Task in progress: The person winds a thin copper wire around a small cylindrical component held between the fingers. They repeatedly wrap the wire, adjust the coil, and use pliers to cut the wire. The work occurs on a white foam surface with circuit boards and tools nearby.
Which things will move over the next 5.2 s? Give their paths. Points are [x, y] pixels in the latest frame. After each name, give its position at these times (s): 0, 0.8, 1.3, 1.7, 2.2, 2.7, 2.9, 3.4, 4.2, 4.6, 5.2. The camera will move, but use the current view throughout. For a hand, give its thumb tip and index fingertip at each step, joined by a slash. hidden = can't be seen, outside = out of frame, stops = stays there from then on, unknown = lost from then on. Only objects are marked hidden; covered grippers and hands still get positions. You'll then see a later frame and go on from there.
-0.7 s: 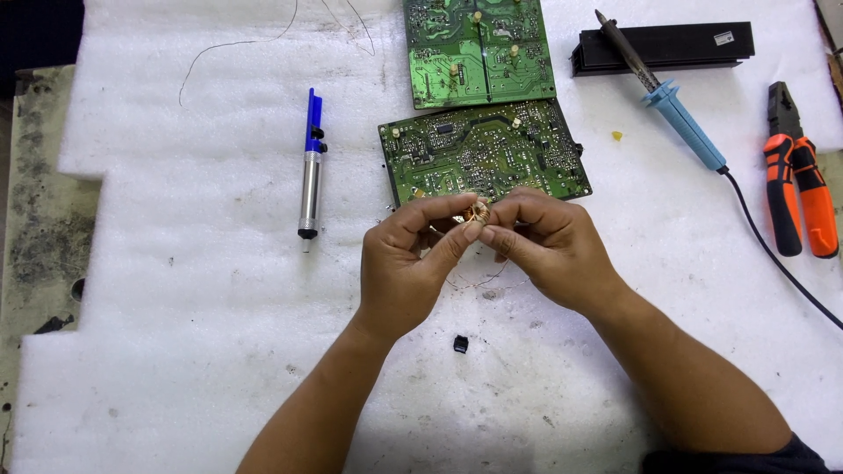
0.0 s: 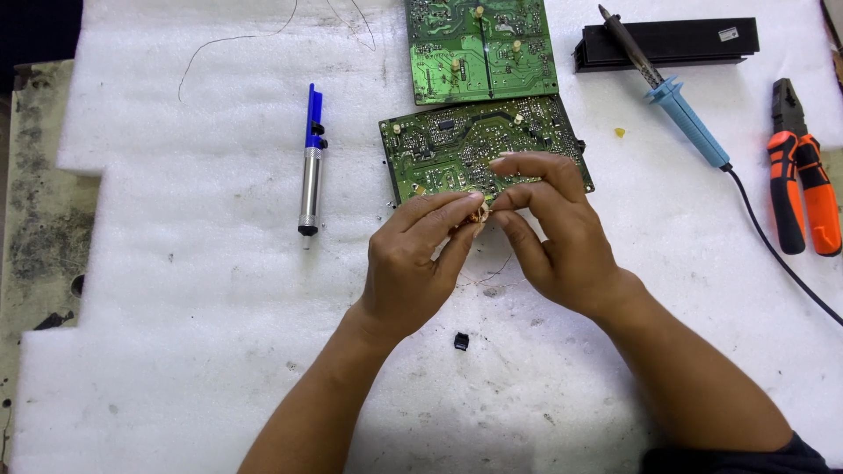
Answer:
small ring coil with copper wire: [479, 211] [465, 197] [461, 194] [476, 203] [475, 200] [487, 204] [441, 177] [469, 193] [482, 203] [477, 197] [438, 173]
left hand: [477, 218]/[481, 195] [458, 213]/[462, 186] [455, 209]/[454, 180] [475, 218]/[473, 189] [473, 209]/[475, 187] [484, 217]/[488, 196] [440, 190]/[435, 165] [466, 206]/[463, 178] [483, 213]/[483, 189] [477, 207]/[477, 185] [438, 183]/[434, 162]
right hand: [500, 209]/[499, 208] [525, 239]/[517, 238] [482, 231]/[482, 223] [486, 216]/[483, 211] [489, 210]/[489, 210] [492, 215]/[501, 238] [484, 237]/[477, 233] [484, 214]/[481, 204] [493, 206]/[490, 201] [490, 204]/[489, 202] [488, 211]/[479, 205]

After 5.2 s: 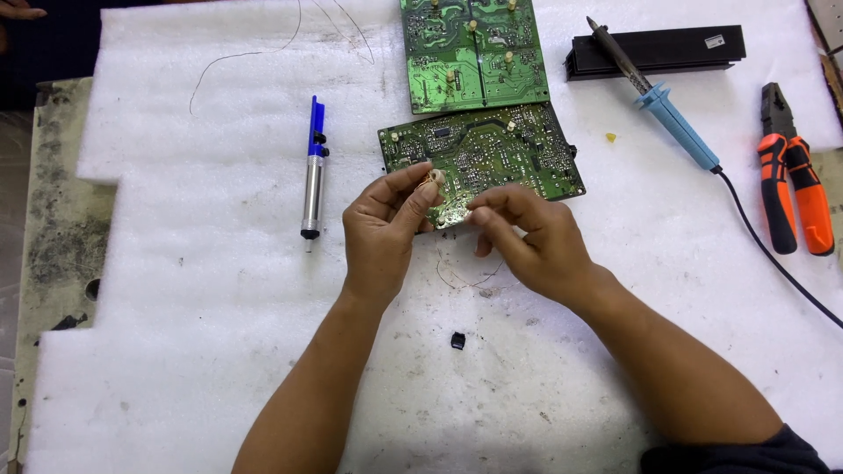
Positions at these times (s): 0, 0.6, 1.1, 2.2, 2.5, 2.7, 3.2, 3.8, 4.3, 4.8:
small ring coil with copper wire: [433, 179] [472, 197] [455, 149] [428, 128] [454, 133] [479, 146] [484, 150] [493, 162] [493, 156] [469, 171]
left hand: [433, 188]/[429, 168] [472, 209]/[469, 183] [457, 162]/[451, 137] [432, 138]/[423, 122] [456, 143]/[450, 124] [477, 158]/[471, 134] [483, 163]/[477, 138] [497, 175]/[484, 150] [494, 166]/[491, 145] [473, 182]/[467, 164]
right hand: [481, 214]/[472, 209] [482, 201]/[480, 198] [459, 151]/[448, 157] [550, 125]/[513, 183] [471, 172]/[476, 155] [471, 183]/[470, 186] [504, 160]/[505, 141] [492, 186]/[519, 200] [530, 189]/[515, 190] [504, 210]/[495, 198]

